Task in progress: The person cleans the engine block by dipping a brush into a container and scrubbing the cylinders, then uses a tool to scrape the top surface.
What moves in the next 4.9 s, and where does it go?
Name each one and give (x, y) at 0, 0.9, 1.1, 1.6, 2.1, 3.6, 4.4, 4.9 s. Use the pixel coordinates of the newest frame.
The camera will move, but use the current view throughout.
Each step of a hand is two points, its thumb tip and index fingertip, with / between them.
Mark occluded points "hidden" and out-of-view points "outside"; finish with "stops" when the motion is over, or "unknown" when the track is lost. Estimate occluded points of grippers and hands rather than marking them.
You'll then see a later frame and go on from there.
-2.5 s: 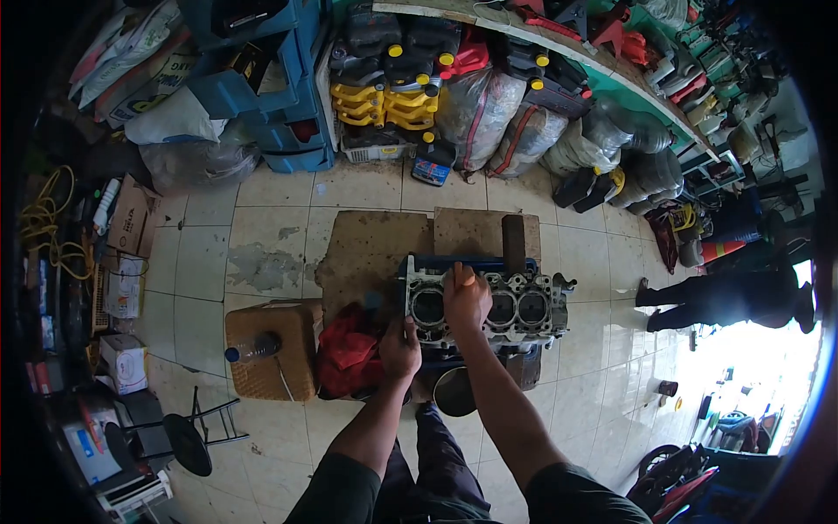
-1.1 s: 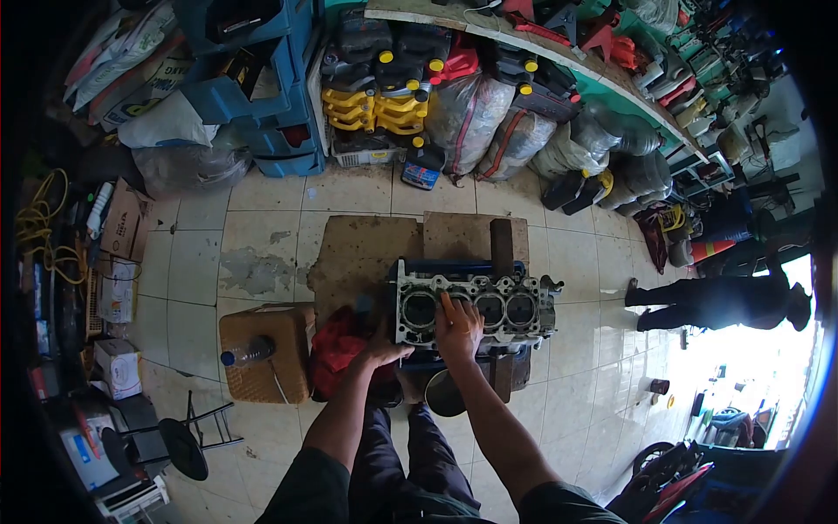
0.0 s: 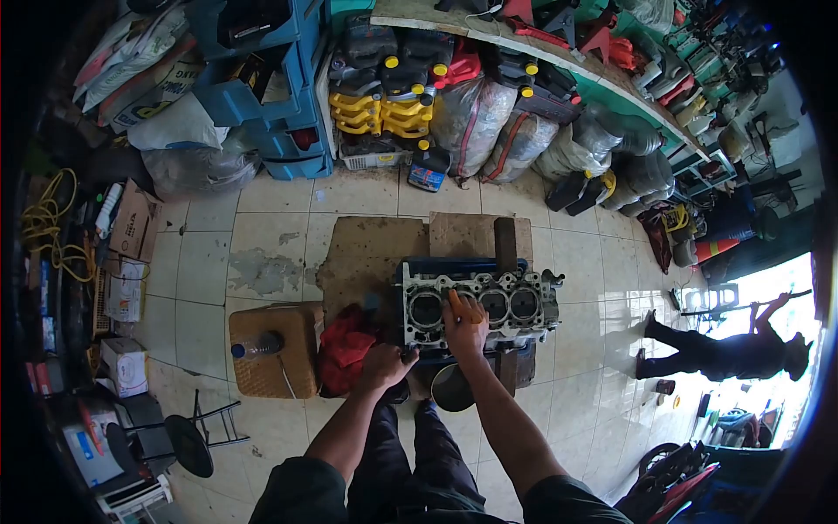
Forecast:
orange-handled brush: (454, 303) (454, 297) (454, 297) (459, 295) (442, 326) (450, 282) (401, 273) (405, 314)
left hand: (421, 352)/(398, 364) (413, 347)/(395, 359) (412, 347)/(394, 359) (421, 341)/(410, 318) (399, 330)/(402, 330) (399, 329)/(399, 319) (396, 335)/(397, 332) (390, 334)/(393, 325)
right hand: (446, 306)/(453, 296) (446, 298)/(452, 297) (446, 299)/(452, 298) (440, 285)/(447, 288) (435, 319)/(441, 318) (436, 271)/(442, 277) (395, 276)/(405, 272) (396, 307)/(404, 302)

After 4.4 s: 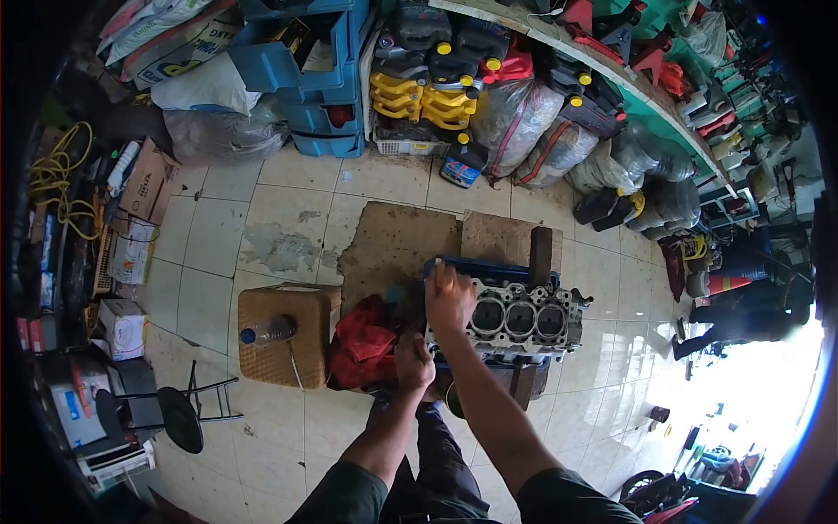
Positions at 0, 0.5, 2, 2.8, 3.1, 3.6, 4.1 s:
orange-handled brush: (439, 274) (438, 318) (434, 367) (429, 340) (463, 347) (476, 347) (527, 349)
left hand: (422, 337)/(422, 333) (415, 334)/(417, 325) (414, 338)/(427, 341) (409, 337)/(406, 344) (399, 338)/(403, 341) stops
right hand: (432, 277)/(443, 272) (429, 309)/(438, 305) (422, 365)/(426, 357) (425, 339)/(428, 335) (459, 344)/(460, 337) (468, 349)/(470, 339) (515, 355)/(514, 342)

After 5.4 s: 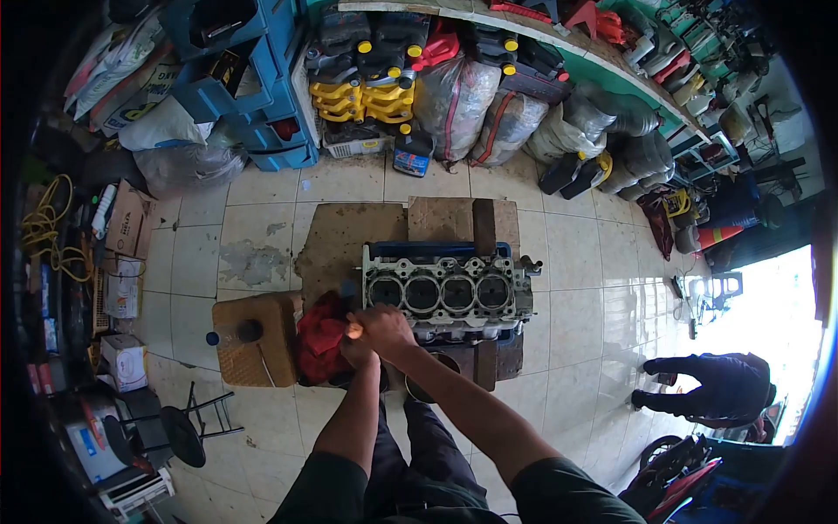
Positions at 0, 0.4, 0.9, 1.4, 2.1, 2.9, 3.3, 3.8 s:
orange-handled brush: (355, 327) (479, 318) (421, 322) (419, 323) (526, 251) (508, 331) (430, 381) (417, 379)
left hand: (356, 327)/(360, 328) (345, 329)/(355, 331) (347, 328)/(356, 330) (345, 330)/(353, 332) (341, 332)/(349, 335) (344, 330)/(351, 335) (363, 299)/(361, 304) (367, 297)/(368, 309)
right hand: (359, 327)/(358, 318) (468, 317)/(469, 311) (416, 319)/(415, 311) (414, 330)/(409, 316) (508, 262)/(516, 255) (501, 339)/(500, 318) (424, 383)/(423, 373) (415, 372)/(419, 371)

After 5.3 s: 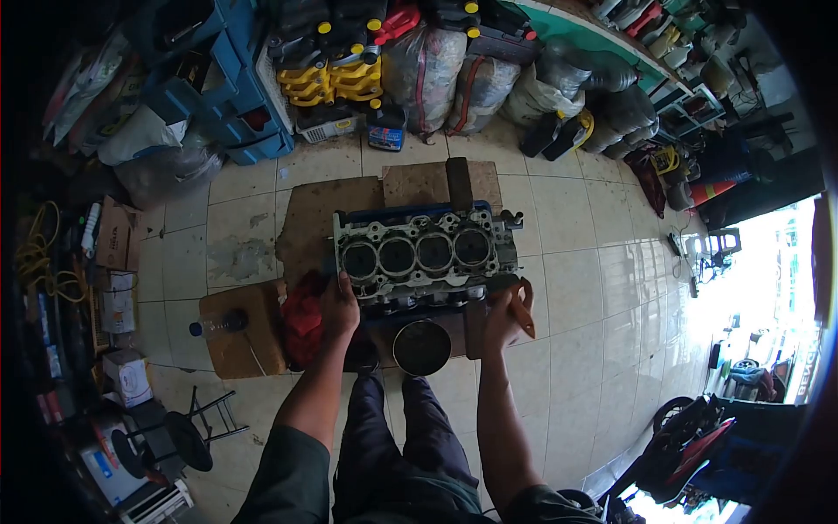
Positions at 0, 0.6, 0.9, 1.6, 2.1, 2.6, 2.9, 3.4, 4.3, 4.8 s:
orange-handled brush: (519, 307) (482, 316) (495, 313) (507, 310) (485, 311) (440, 321) (438, 327) (508, 312) (481, 312) (505, 311)
left hand: (344, 274)/(346, 280) (344, 273)/(347, 280) (340, 276)/(346, 280) (344, 289)/(345, 297) (357, 313)/(347, 312) (356, 317)/(342, 309) (358, 317)/(346, 309) (352, 316)/(340, 311) stops
right hand: (507, 291)/(521, 279) (483, 294)/(495, 291) (481, 295)/(495, 291) (491, 294)/(506, 291) (467, 293)/(482, 291) (424, 306)/(438, 297) (453, 292)/(440, 305) (494, 294)/(500, 292) (469, 298)/(485, 297) (491, 294)/(508, 297)

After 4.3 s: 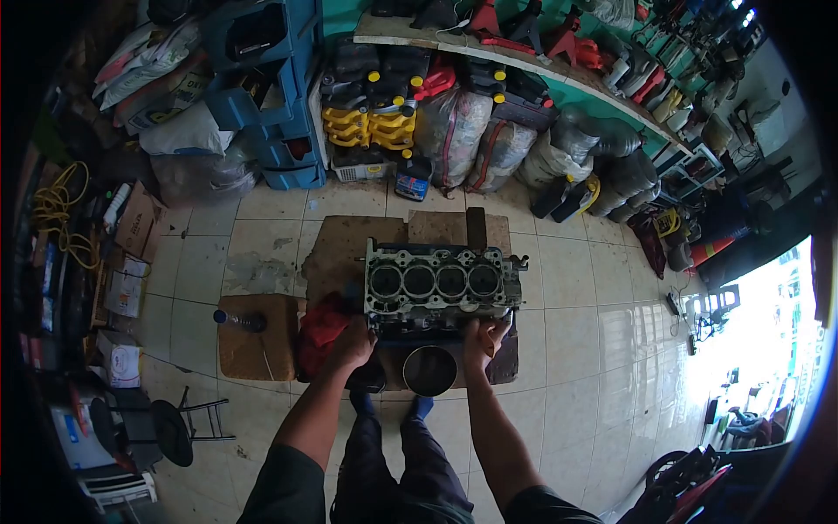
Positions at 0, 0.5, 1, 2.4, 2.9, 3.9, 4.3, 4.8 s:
orange-handled brush: (488, 335) (509, 339) (509, 336) (488, 337) (453, 344) (461, 342) (442, 350) (454, 347)
right hand: (479, 322)/(492, 323) (497, 323)/(511, 328) (500, 321)/(502, 326) (484, 320)/(477, 323) (436, 328)/(432, 334) (462, 323)/(454, 328) (444, 328)/(436, 336) (449, 326)/(441, 335)

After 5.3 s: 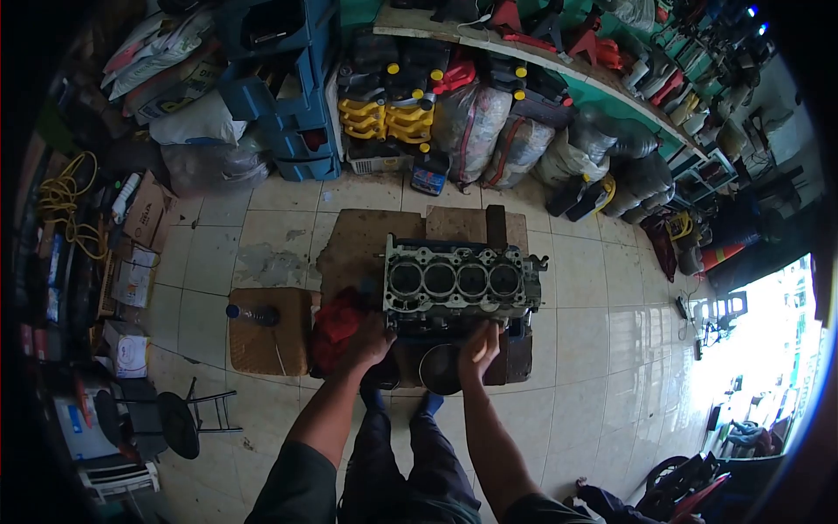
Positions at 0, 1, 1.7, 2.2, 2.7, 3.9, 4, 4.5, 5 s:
orange-handled brush: (483, 339) (461, 351) (445, 356) (469, 353) (452, 348) (447, 345) (439, 343) (402, 349) (410, 349)
right hand: (480, 325)/(477, 326) (453, 339)/(455, 338) (437, 348)/(435, 342) (456, 347)/(456, 344) (445, 323)/(435, 327) (446, 323)/(442, 331) (435, 322)/(432, 330) (391, 338)/(390, 330) (400, 346)/(400, 328)

